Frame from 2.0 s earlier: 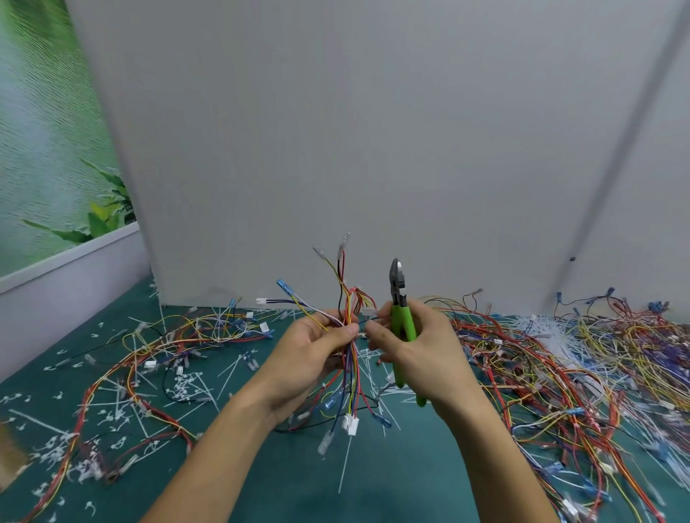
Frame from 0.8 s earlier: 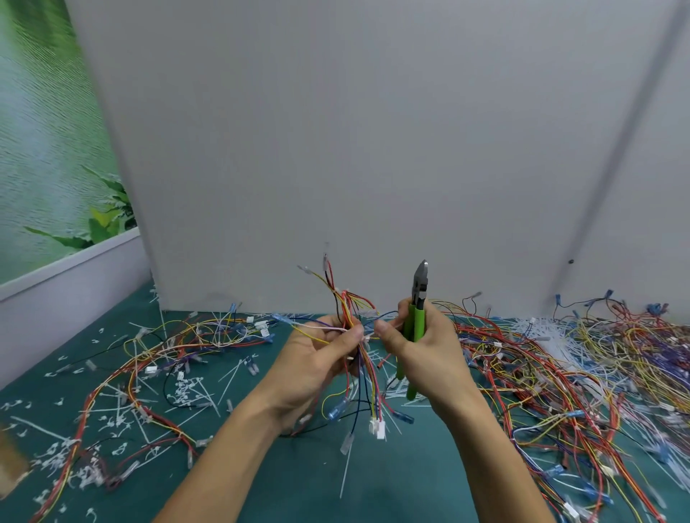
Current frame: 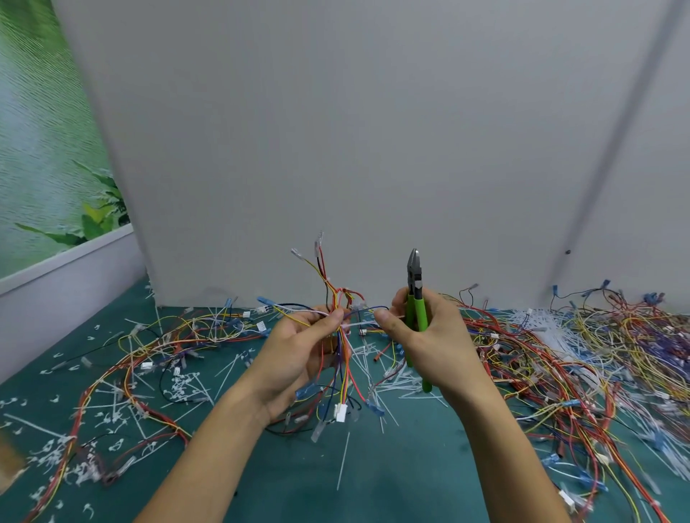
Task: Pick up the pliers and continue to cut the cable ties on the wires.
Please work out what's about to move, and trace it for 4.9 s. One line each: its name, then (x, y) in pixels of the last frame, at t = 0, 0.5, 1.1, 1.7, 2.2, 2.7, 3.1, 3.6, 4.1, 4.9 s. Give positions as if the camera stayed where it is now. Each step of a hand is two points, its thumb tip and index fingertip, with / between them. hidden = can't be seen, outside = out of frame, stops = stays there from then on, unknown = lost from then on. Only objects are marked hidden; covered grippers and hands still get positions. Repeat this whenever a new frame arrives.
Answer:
green-handled cutting pliers: (418, 311) (421, 309) (424, 309) (423, 309) (420, 311) (399, 318) (400, 329) (402, 323) (407, 320) (389, 332)
multicolored wire harness: (339, 330) (347, 335) (346, 336) (348, 340) (347, 343) (345, 343) (350, 350) (350, 346) (349, 340) (332, 328)
left hand: (343, 314)/(361, 314) (365, 336)/(362, 327) (365, 335)/(357, 327) (368, 338)/(366, 341) (373, 352)/(360, 340) (362, 346)/(357, 332) (372, 356)/(370, 344) (373, 344)/(373, 336) (363, 332)/(370, 329) (342, 308)/(355, 303)
right hand: (377, 310)/(391, 310) (381, 311)/(402, 311) (383, 306)/(402, 309) (381, 308)/(394, 308) (379, 306)/(392, 303) (360, 326)/(368, 318) (363, 337)/(372, 336) (367, 325)/(380, 328) (369, 322)/(380, 326) (363, 311)/(351, 333)

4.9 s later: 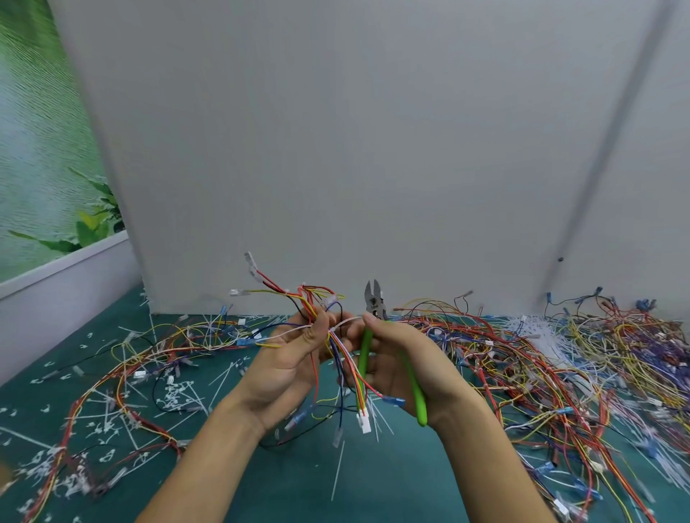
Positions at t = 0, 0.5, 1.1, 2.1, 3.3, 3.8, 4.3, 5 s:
green-handled cutting pliers: (383, 340) (415, 321) (384, 348) (359, 361) (361, 359) (362, 362) stops
multicolored wire harness: (326, 336) (309, 327) (297, 322) (303, 323) (308, 325) stops
left hand: (336, 317)/(349, 312) (313, 302)/(314, 306) (297, 305)/(302, 304) (306, 296)/(321, 290) (315, 323)/(315, 309) (313, 327)/(315, 320) (310, 322)/(313, 316) (315, 325)/(313, 321)
right hand: (356, 319)/(345, 341) (446, 289)/(431, 304) (358, 329)/(356, 331) (344, 371)/(334, 351) (348, 366)/(332, 357) (343, 363)/(328, 359) (343, 364)/(324, 355) (344, 368)/(332, 371)

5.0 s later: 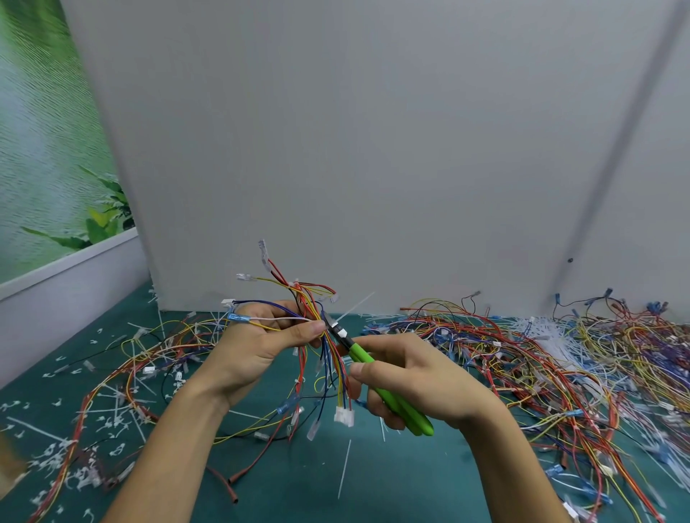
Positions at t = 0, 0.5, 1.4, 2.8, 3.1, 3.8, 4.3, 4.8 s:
right hand: (352, 367)/(340, 370) (351, 368)/(339, 368) (353, 369)/(345, 375) (351, 368)/(348, 376) (351, 368)/(354, 380) (349, 367)/(354, 380) (349, 367)/(344, 376) (349, 365)/(343, 376)

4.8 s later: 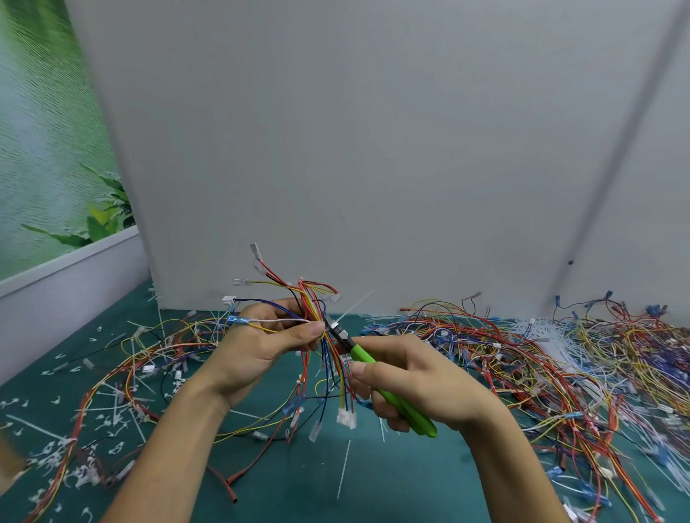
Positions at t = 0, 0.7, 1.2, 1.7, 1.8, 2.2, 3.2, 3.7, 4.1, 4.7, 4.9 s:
right hand: (350, 366)/(344, 376) (353, 370)/(342, 369) (352, 370)/(348, 373) (354, 371)/(352, 379) (354, 368)/(358, 380) (354, 367)/(362, 384) (353, 366)/(346, 377) (352, 370)/(334, 371) (343, 362)/(345, 372) (343, 364)/(348, 371) (344, 360)/(358, 375)

